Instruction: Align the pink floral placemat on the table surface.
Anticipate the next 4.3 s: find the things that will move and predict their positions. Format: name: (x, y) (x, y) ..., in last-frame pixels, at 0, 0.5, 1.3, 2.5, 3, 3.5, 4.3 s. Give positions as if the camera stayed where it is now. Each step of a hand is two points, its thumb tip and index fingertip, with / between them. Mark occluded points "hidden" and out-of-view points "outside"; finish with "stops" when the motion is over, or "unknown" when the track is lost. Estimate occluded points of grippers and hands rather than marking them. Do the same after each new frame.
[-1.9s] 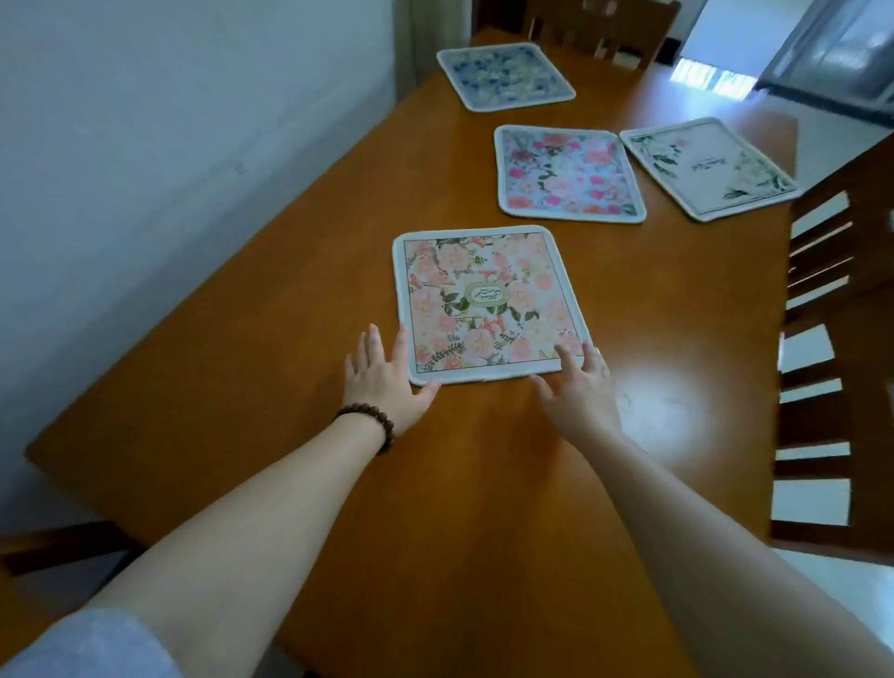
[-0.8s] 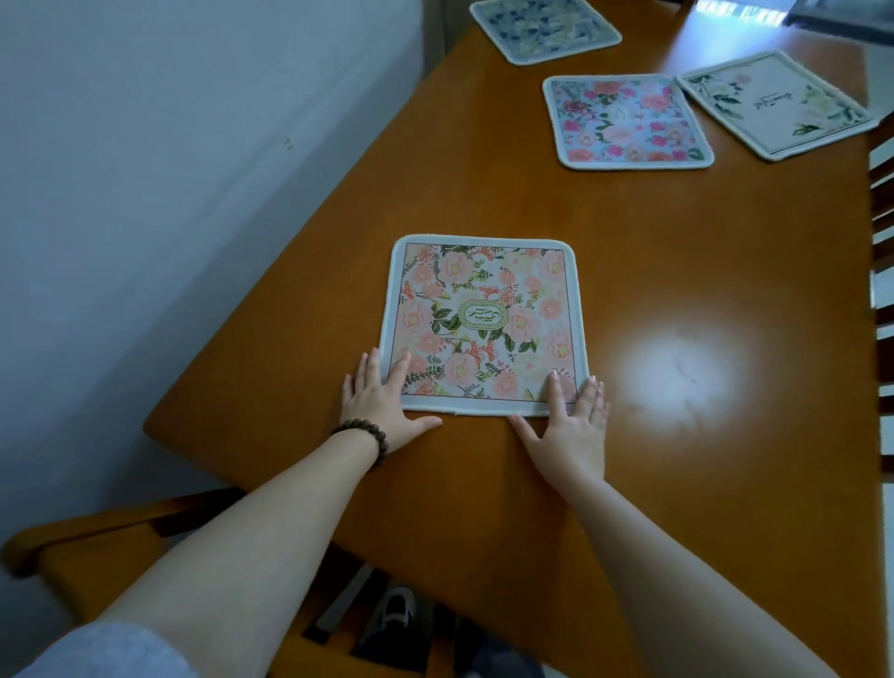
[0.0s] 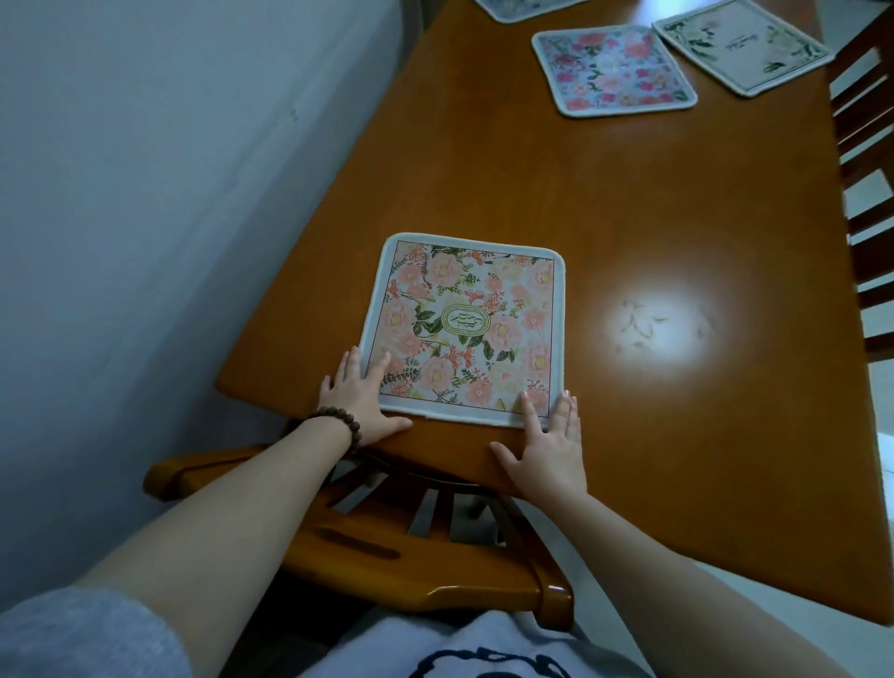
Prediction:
pink floral placemat: (465, 322) (456, 327) (452, 316) (452, 333) (447, 332) (428, 339) (427, 347)
left hand: (412, 418)/(386, 348) (412, 439)/(382, 366) (402, 372)/(368, 324) (380, 399)/(346, 335) (373, 428)/(356, 334) (349, 438)/(339, 350) (347, 441)/(336, 350)
right hand: (489, 437)/(527, 384) (493, 432)/(526, 377) (504, 376)/(554, 332) (496, 366)/(538, 323) (441, 441)/(501, 373) (436, 468)/(470, 387) (435, 469)/(482, 392)

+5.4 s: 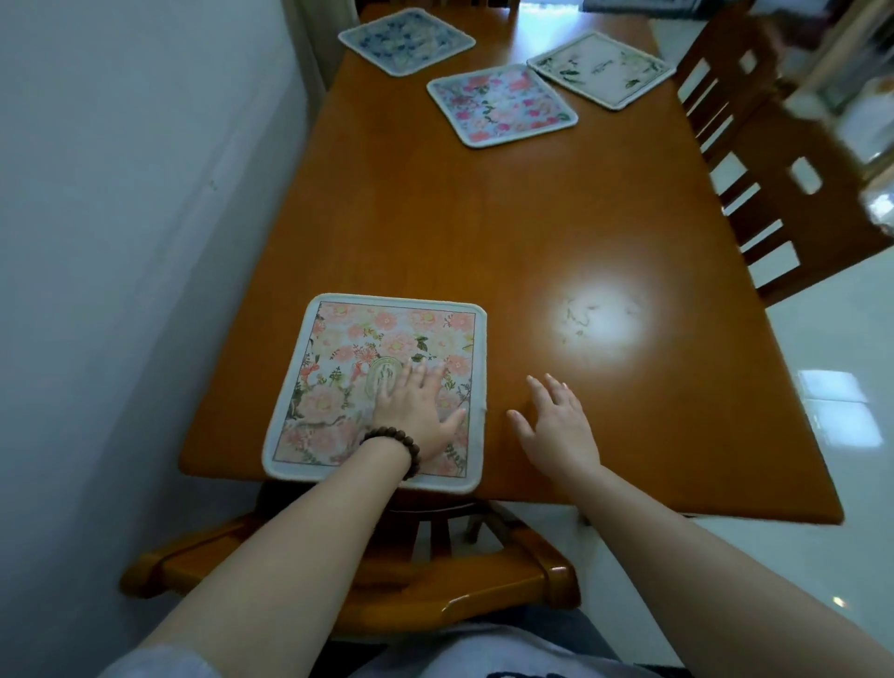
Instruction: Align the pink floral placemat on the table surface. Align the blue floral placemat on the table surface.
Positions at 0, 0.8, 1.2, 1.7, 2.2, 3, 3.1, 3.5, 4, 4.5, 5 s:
light blue placemat with pink roses: (500, 102) (500, 102) (500, 102) (500, 102) (500, 102) (500, 102) (500, 102) (500, 102) (504, 102) (513, 109) (568, 152)
left hand: (464, 404)/(438, 359) (788, 376)/(752, 332) outside/(842, 310) (875, 262)/(813, 245) (767, 164)/(717, 160) (657, 118)/(619, 125) (648, 114)/(612, 123) (593, 116)/(558, 126) (498, 122)/(461, 128) (522, 135)/(490, 140) (608, 187)/(578, 202)
right hand: (508, 407)/(530, 370) (859, 403)/(873, 384) outside outside (851, 131)/(841, 122) (680, 77)/(663, 72) (663, 78)/(646, 74) (602, 92)/(585, 84) (547, 106)/(534, 93) (556, 112)/(540, 98) (611, 148)/(583, 135)

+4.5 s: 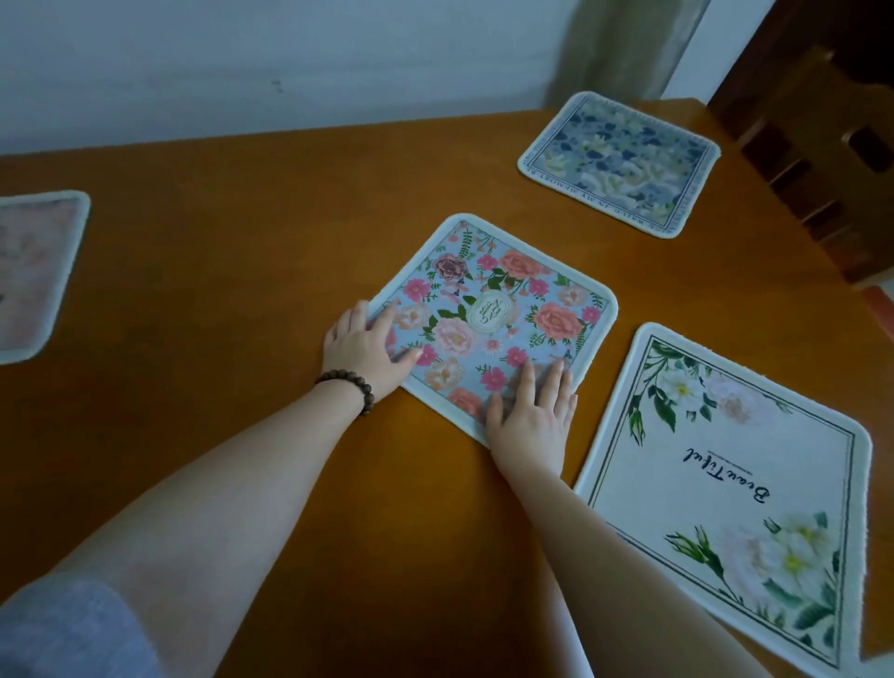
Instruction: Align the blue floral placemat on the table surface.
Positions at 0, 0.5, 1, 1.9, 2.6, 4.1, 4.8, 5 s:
light blue placemat with pink roses: (483, 319) (366, 420) (261, 552) (256, 565) (269, 538) (250, 602) (250, 611) (244, 611)
left hand: (418, 345)/(392, 302) (291, 515)/(249, 461) outside/(114, 636) outside (205, 618)/(157, 546) outside outside outside
right hand: (499, 389)/(533, 357) (407, 510)/(435, 448) (308, 659)/(337, 573) (280, 512)/(296, 433) (324, 554)/(367, 476) outside/(346, 622) outside/(335, 652) outside/(324, 660)

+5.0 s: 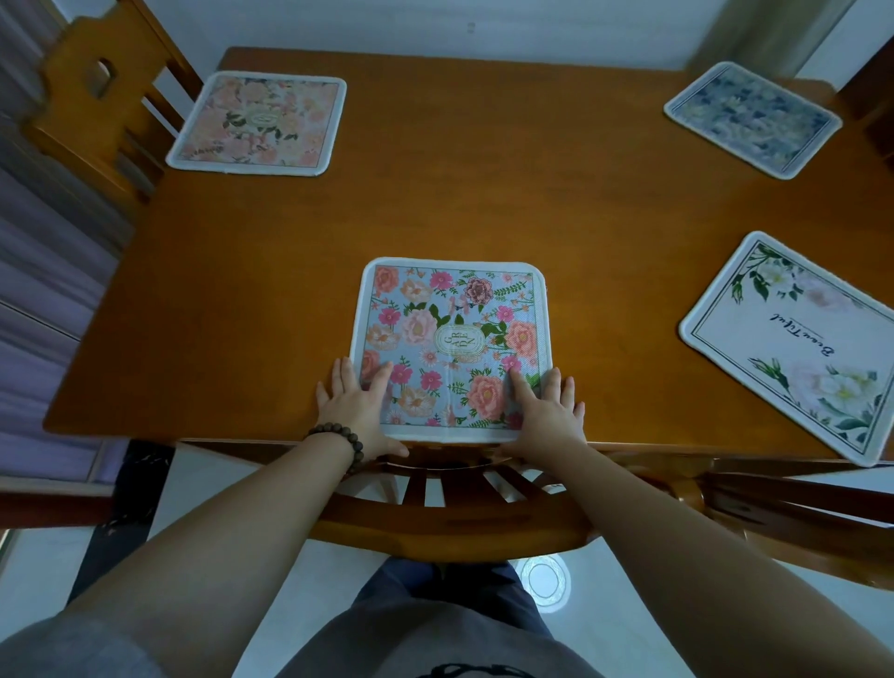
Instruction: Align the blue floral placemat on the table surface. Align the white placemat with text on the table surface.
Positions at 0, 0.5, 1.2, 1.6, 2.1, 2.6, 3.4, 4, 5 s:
white placemat with "Beautiful" text: (800, 337) (800, 337) (800, 337) (800, 337) (810, 340) (779, 338) (731, 323) (731, 331) (724, 312)
left hand: (411, 451)/(385, 360) (415, 452)/(392, 360) (566, 380)/(547, 314) (661, 379)/(648, 306) (795, 393)/(759, 329) (789, 391)/(751, 340) (721, 334)/(691, 300) (763, 401)/(706, 328) (759, 389)/(713, 341)
right hand: (492, 444)/(516, 363) (494, 446)/(520, 363) (654, 385)/(703, 354) (772, 391)/(810, 368) outside (888, 350)/outside (834, 349)/(847, 321) (816, 383)/(844, 354) (801, 328)/(816, 291)

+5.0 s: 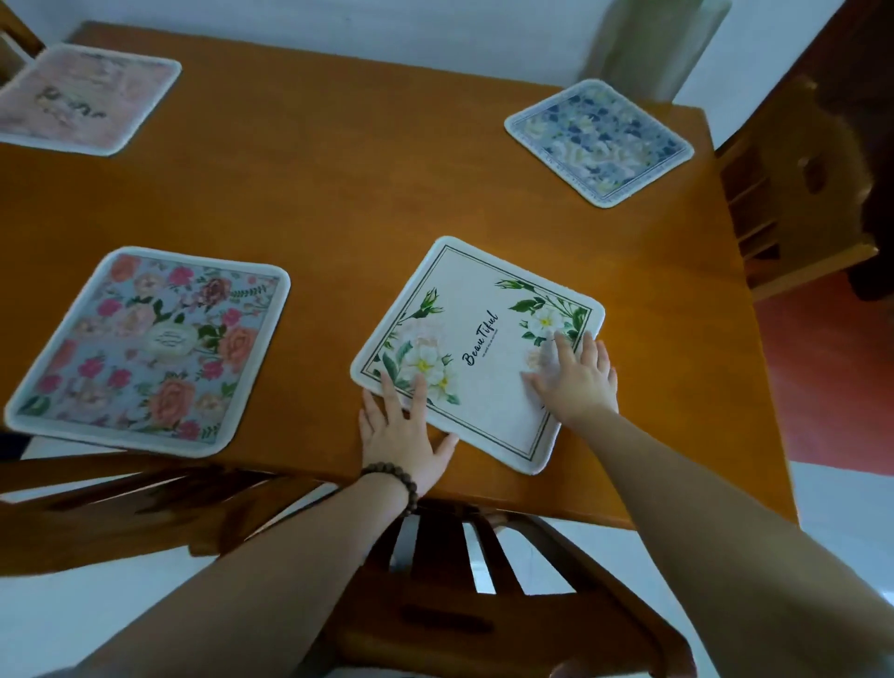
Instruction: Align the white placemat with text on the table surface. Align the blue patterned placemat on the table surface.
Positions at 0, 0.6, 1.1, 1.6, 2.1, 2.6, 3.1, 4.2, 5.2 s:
white placemat with "Beautiful" text: (483, 341) (482, 340) (478, 350) (464, 349) (467, 371) (467, 384) (470, 383) (486, 371) (486, 371)
left hand: (454, 426)/(418, 369) (442, 408)/(418, 370) (405, 367)/(404, 334) (412, 425)/(380, 354) (412, 483)/(387, 391) (408, 497)/(390, 400) (409, 495)/(394, 400) (737, 505)/(740, 441) outside/(857, 350)
right hand: (529, 367)/(562, 328) (534, 325)/(554, 291) (536, 379)/(576, 351) (507, 426)/(547, 408) (504, 465)/(552, 426) (505, 505)/(544, 429) (501, 506)/(548, 429) (845, 606)/(889, 600) outside

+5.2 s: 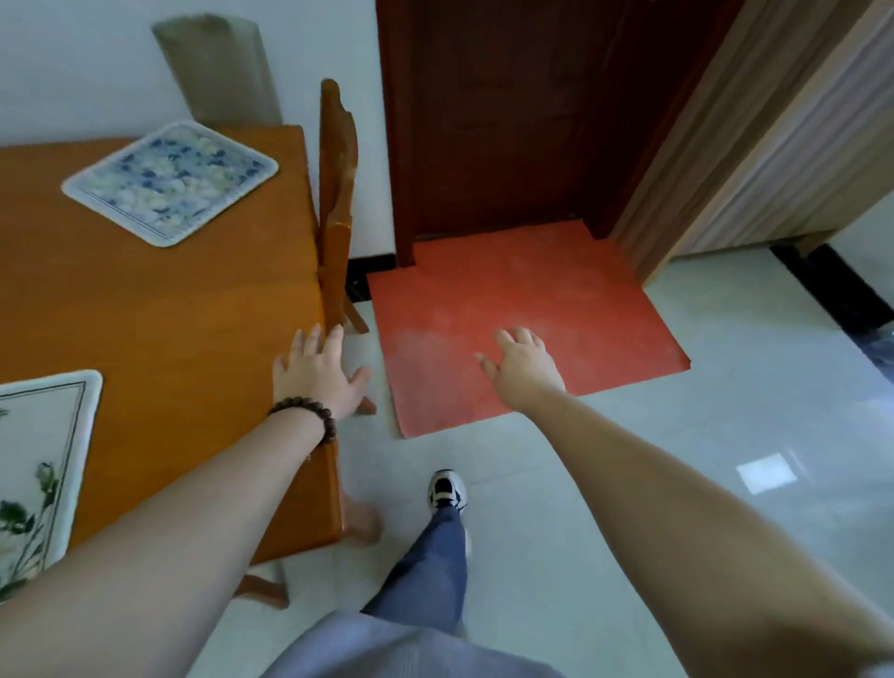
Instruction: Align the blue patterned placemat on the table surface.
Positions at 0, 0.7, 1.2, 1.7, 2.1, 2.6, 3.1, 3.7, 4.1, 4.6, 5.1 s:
blue patterned placemat with lettered border: (172, 179) (172, 179) (172, 179) (172, 179) (182, 181) (187, 223) (210, 229) (212, 234) (205, 228) (209, 219) (218, 214)
left hand: (366, 360)/(336, 322) (253, 214)/(210, 211) (201, 207)/(153, 218) (185, 202)/(141, 223) (190, 210)/(147, 229) (258, 234)/(226, 258) (240, 242)/(197, 262) (207, 259)/(148, 277) (264, 247)/(217, 266) (277, 232)/(213, 264) (310, 232)/(236, 247)
right hand: (481, 351)/(497, 329) (340, 145)/(344, 138) (244, 128)/(239, 122) (232, 140)/(216, 130) (230, 155)/(216, 147) (203, 193)/(183, 191) (227, 187)/(193, 170) (260, 195)/(239, 183) (212, 179)/(184, 172) (255, 179)/(224, 166) (296, 184)/(242, 169)

